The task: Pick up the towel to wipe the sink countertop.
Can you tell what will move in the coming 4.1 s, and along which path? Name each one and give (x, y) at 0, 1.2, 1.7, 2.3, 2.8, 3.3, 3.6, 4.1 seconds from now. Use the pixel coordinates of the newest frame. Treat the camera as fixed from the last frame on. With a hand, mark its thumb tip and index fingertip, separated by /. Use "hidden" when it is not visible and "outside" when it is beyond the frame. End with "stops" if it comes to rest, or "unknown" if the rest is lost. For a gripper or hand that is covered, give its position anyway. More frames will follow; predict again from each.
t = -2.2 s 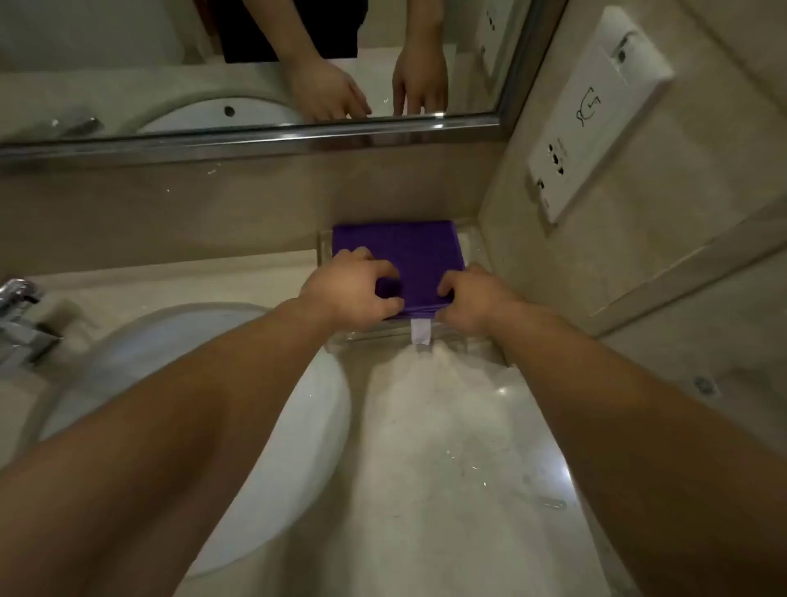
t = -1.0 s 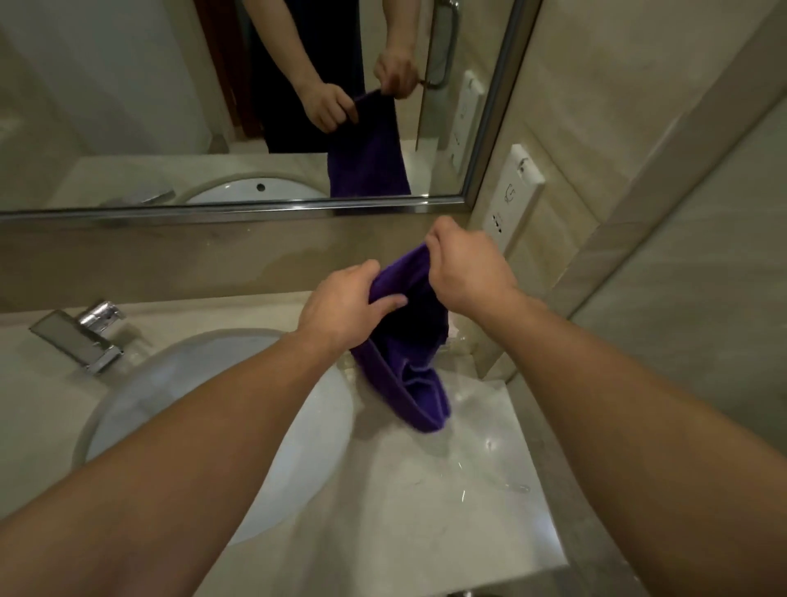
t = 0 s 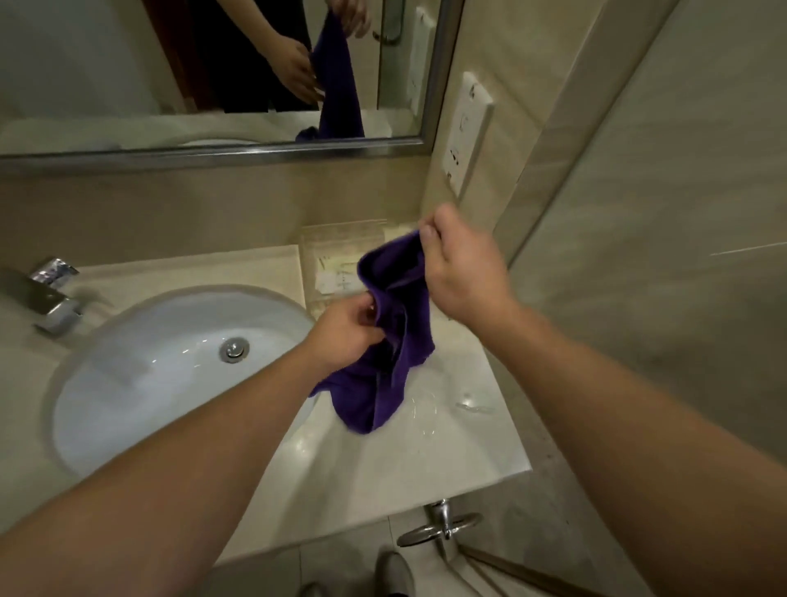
purple towel: (393, 332) (364, 357) (398, 339) (362, 347) (409, 345) (437, 358) (436, 356) (363, 363)
left hand: (375, 340)/(394, 316) (298, 353)/(304, 356) (321, 354)/(306, 356) (322, 351)/(320, 357) (335, 357)/(321, 354) (340, 361)/(325, 357) (334, 357)/(332, 356) (330, 358)/(334, 383)
right hand: (425, 220)/(425, 233) (323, 365)/(319, 337) (376, 332)/(376, 310) (330, 349)/(328, 327) (386, 347)/(379, 328) (426, 363)/(409, 337) (411, 352)/(426, 317) (331, 365)/(335, 333)

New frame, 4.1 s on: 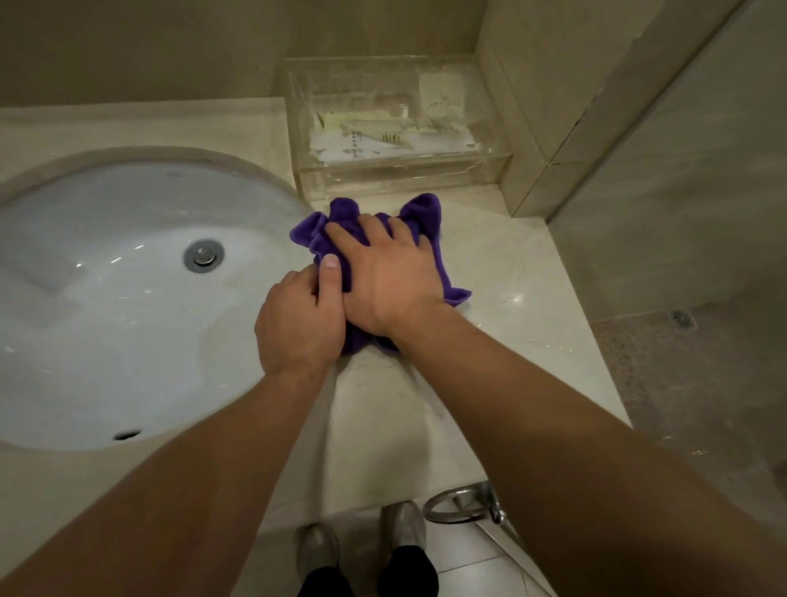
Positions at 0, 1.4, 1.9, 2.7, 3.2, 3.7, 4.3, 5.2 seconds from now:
purple towel: (379, 268) (522, 295) (389, 347) (536, 326) (372, 389) (472, 338) (435, 379) (400, 367)
left hand: (324, 255)/(333, 296) (325, 288)/(337, 329) (312, 297)/(334, 318) (309, 294)/(320, 308) (307, 295)/(331, 337) (307, 296)/(316, 302) (318, 295)/(317, 308) (310, 292)/(335, 328)
right hand: (327, 268)/(335, 221) (483, 286)/(495, 241) (336, 346)/(342, 300) (520, 312)/(528, 278) (315, 401)/(324, 347) (438, 330)/(449, 290) (394, 380)/(408, 334) (409, 367)/(392, 334)

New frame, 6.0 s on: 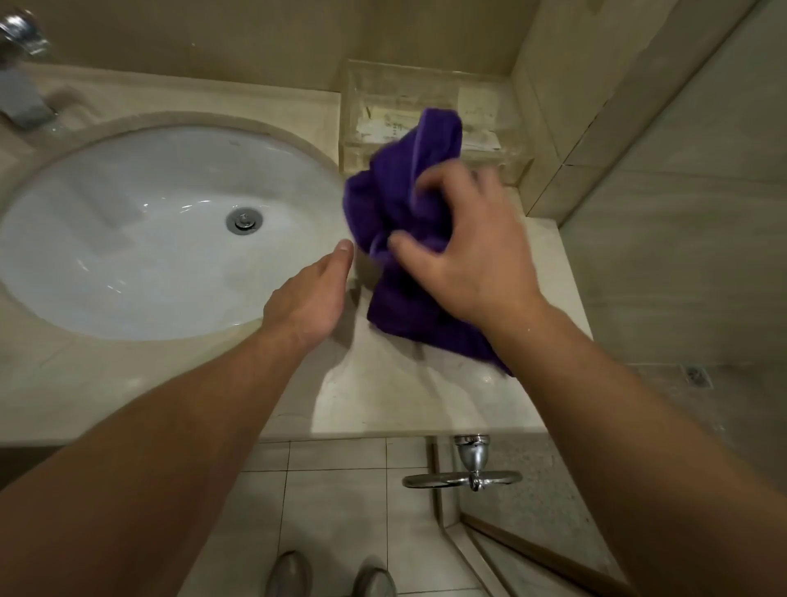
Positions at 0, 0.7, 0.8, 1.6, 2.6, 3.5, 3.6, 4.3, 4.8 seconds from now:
purple towel: (416, 240) (377, 317) (399, 311) (423, 320) (511, 330) (552, 311) (550, 315) (482, 315) (395, 334)
left hand: (339, 234)/(347, 261) (328, 239)/(343, 269) (330, 238)/(335, 264) (353, 232)/(352, 276) (352, 236)/(340, 259) (358, 240)/(348, 256) (358, 240)/(351, 260) (312, 264)/(307, 306) (263, 274)/(271, 307)
right hand: (390, 232)/(414, 190) (331, 328)/(344, 285) (365, 317)/(375, 272) (382, 325)/(403, 286) (473, 333)/(490, 297) (534, 311)/(553, 280) (513, 308)/(536, 279) (448, 320)/(462, 283) (350, 345)/(368, 303)

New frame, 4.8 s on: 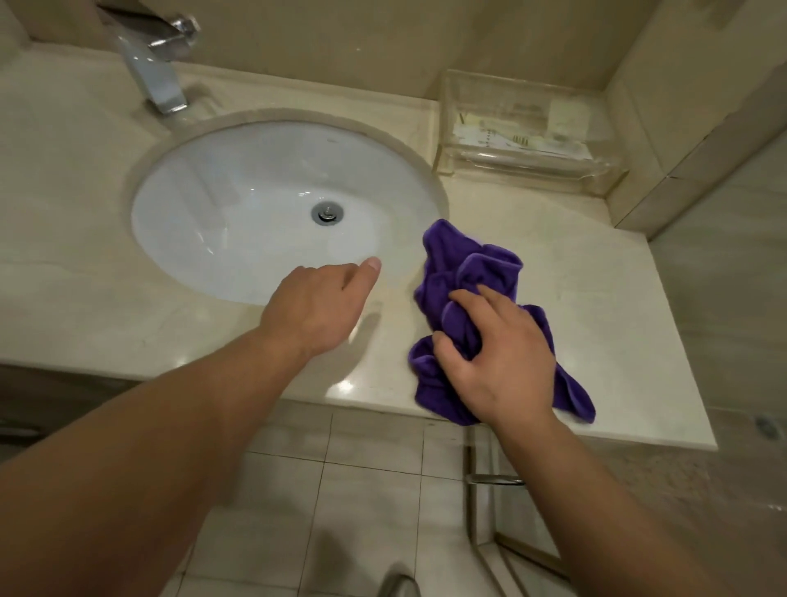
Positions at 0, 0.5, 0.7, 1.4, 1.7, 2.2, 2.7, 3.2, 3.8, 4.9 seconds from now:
purple towel: (482, 326) (336, 352) (251, 348) (77, 306) (68, 286) (40, 217) (43, 177) (42, 144) (44, 124) (101, 76)
left hand: (367, 253)/(361, 288) (202, 268)/(190, 314) (138, 285)/(174, 277) outside outside outside outside outside outside outside
right hand: (438, 331)/(455, 294) (288, 350)/(310, 311) (198, 349)/(226, 306) (18, 317)/(57, 281) (3, 294)/(52, 262) outside/(19, 202) outside/(20, 160) outside/(27, 128) outside/(30, 108) (52, 44)/(103, 34)

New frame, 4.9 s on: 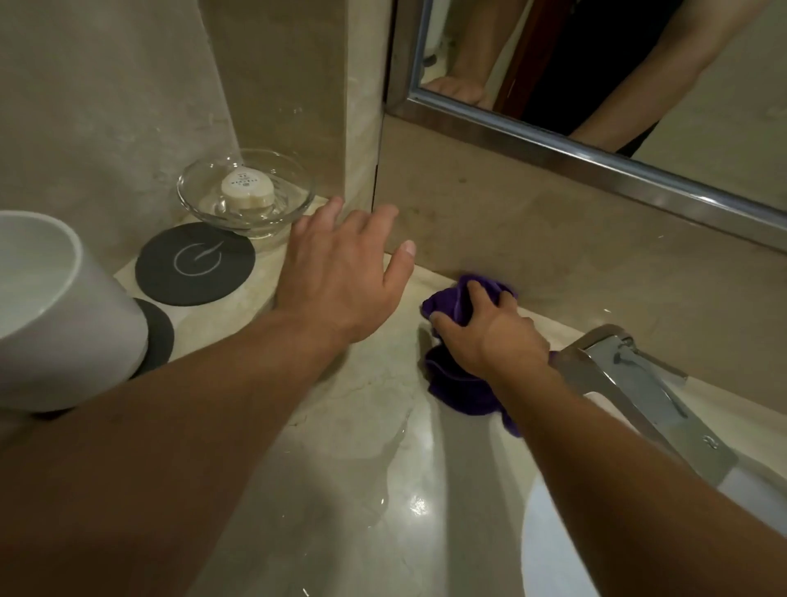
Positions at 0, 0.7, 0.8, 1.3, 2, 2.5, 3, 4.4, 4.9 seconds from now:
purple towel: (471, 345) (415, 312) (402, 327) (405, 325) (414, 341) (409, 365) (361, 382) (435, 413) (375, 432)
left hand: (403, 240)/(383, 210) (405, 221)/(385, 197) (402, 220)/(382, 195) (392, 269)/(388, 249) (371, 273)/(374, 254) (390, 281)/(382, 257) (377, 301)/(370, 265) (380, 330)/(370, 288) (359, 385)/(352, 334)
right hand: (438, 308)/(472, 282) (337, 294)/(351, 261) (352, 287)/(362, 269) (400, 329)/(388, 267) (397, 344)/(401, 307) (384, 365)/(400, 333) (307, 361)/(342, 306) (402, 408)/(425, 358) (334, 437)/(357, 374)

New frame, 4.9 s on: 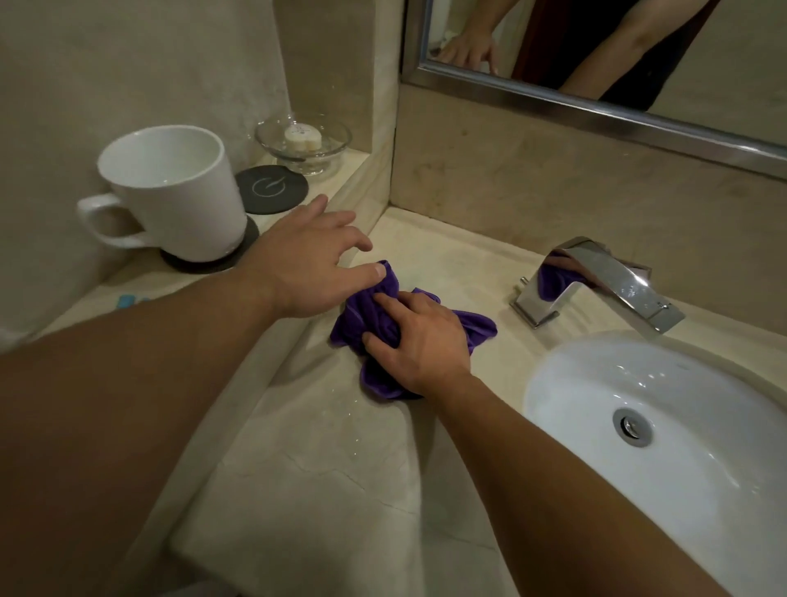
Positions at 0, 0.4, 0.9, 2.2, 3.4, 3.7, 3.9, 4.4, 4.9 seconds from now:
purple towel: (396, 332) (355, 345) (350, 354) (399, 389) (442, 426) (448, 349) (408, 343) (400, 393) (318, 448)
left hand: (384, 263)/(377, 239) (371, 272)/(365, 244) (369, 289)/(363, 252) (339, 312)/(325, 270) (328, 330)/(311, 275) (332, 334)/(315, 283) (332, 331)/(314, 280) (334, 330)/(321, 277) (333, 329)/(319, 268)
right hand: (365, 330)/(379, 292) (313, 339)/(331, 304) (316, 349)/(328, 317) (362, 385)/(391, 343) (417, 418)/(443, 376) (448, 344)/(468, 291) (381, 407)/(396, 341) (335, 386)/(372, 334) (259, 462)/(266, 395)

